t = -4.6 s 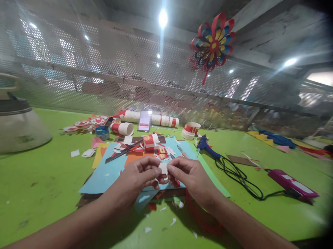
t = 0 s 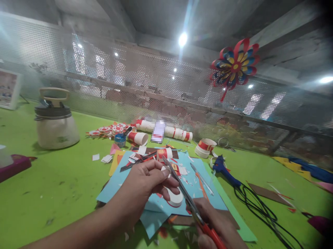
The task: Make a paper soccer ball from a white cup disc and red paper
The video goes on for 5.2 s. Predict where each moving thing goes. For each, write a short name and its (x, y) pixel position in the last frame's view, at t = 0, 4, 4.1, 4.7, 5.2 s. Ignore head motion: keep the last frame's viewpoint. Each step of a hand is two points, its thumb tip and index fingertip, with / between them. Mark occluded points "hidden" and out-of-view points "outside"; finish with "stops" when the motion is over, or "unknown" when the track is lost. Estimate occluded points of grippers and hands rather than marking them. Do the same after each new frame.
large scissors with red and yellow handles: (197, 216) hidden hidden (204, 204) (207, 195)
left hand: (173, 169)/(170, 179) (174, 173)/(169, 180) (174, 173)/(170, 180) (176, 175)/(174, 180) (177, 177)/(177, 181)

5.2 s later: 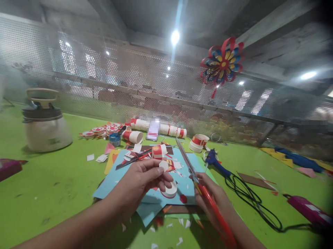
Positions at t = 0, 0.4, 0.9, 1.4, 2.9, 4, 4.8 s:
small red paper cutout with white back: (163, 166) (163, 164) (164, 168) (173, 184) (175, 184) (175, 190) (173, 184)
large scissors with red and yellow handles: (198, 184) (197, 187) (200, 197) (202, 216) stops
left hand: (168, 168)/(169, 173) (166, 166)/(168, 171) (167, 167)/(166, 176) (182, 192)/(179, 194) (176, 188)/(173, 195) (174, 188)/(177, 208) (173, 185)/(171, 194)
right hand: (195, 195)/(190, 181) (194, 187)/(193, 180) (204, 203)/(203, 197) (174, 178)/(178, 187) (182, 172)/(183, 181) (177, 188)/(181, 194) (183, 171)/(181, 189)

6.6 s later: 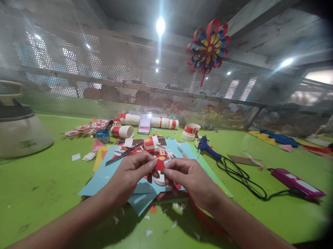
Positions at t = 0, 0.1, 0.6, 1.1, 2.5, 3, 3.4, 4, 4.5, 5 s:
small red paper cutout with white back: (160, 165) (160, 166) (161, 169) (161, 167) (168, 169) (166, 167) (165, 164) (163, 164) (163, 167) (163, 168)
left hand: (159, 162)/(157, 172) (159, 162)/(157, 173) (157, 159)/(158, 172) (155, 158)/(155, 166) (164, 176)/(170, 165) (167, 175)/(169, 160) (165, 167)/(164, 177) (162, 164)/(158, 173) stops
right hand: (163, 171)/(165, 179) (165, 171)/(165, 177) (163, 170)/(167, 179) (162, 168)/(166, 178) (171, 156)/(172, 170) (169, 162)/(169, 172) (168, 159)/(170, 170) (169, 157)/(170, 172) (166, 163)/(168, 173) (165, 163)/(168, 175)

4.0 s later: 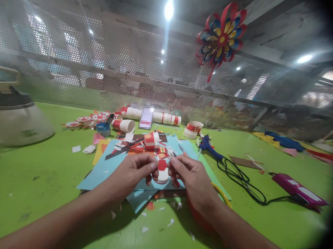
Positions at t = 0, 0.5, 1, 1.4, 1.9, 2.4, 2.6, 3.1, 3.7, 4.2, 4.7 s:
small red paper cutout with white back: (162, 165) (163, 167) (162, 168) (159, 165) (160, 170) (169, 158) (168, 159) (170, 166) (163, 175) (164, 171) (164, 170)
left hand: (162, 164)/(157, 173) (161, 164)/(158, 176) (162, 164)/(159, 174) (161, 165)/(156, 173) (160, 169)/(157, 178) (149, 154)/(144, 160) (149, 164)/(146, 166) (164, 184)/(166, 164) (163, 185)/(164, 156) (161, 181)/(166, 150) (161, 181)/(167, 149)
right hand: (169, 158)/(169, 172) (166, 163)/(167, 173) (165, 164)/(167, 175) (161, 170)/(159, 161) (163, 175)/(158, 167) (168, 161)/(168, 160) (167, 162)/(168, 161) (170, 168)/(169, 166) (167, 176)/(162, 173) (169, 160)/(167, 158) (162, 169)/(161, 160)

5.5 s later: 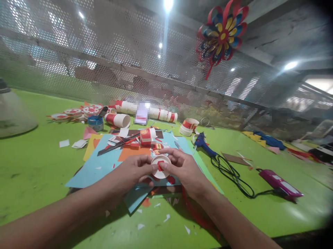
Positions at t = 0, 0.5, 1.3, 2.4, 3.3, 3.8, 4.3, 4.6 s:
white paper cup disc: (161, 167) (160, 167) (159, 172) (157, 173) (155, 174) (160, 182) (162, 187) (161, 187)
left hand: (163, 168)/(162, 169) (162, 167)/(158, 171) (165, 168)/(163, 171) (160, 175)/(156, 157) (157, 175)/(159, 162) (162, 176)/(163, 170) (162, 180)/(159, 176) (157, 165)/(159, 173)
right hand: (159, 163)/(159, 153) (161, 165)/(159, 156) (159, 170)/(154, 160) (159, 166)/(155, 159) (157, 170)/(154, 171) (165, 163)/(159, 166) (163, 165)/(159, 169) (162, 173)/(157, 176)

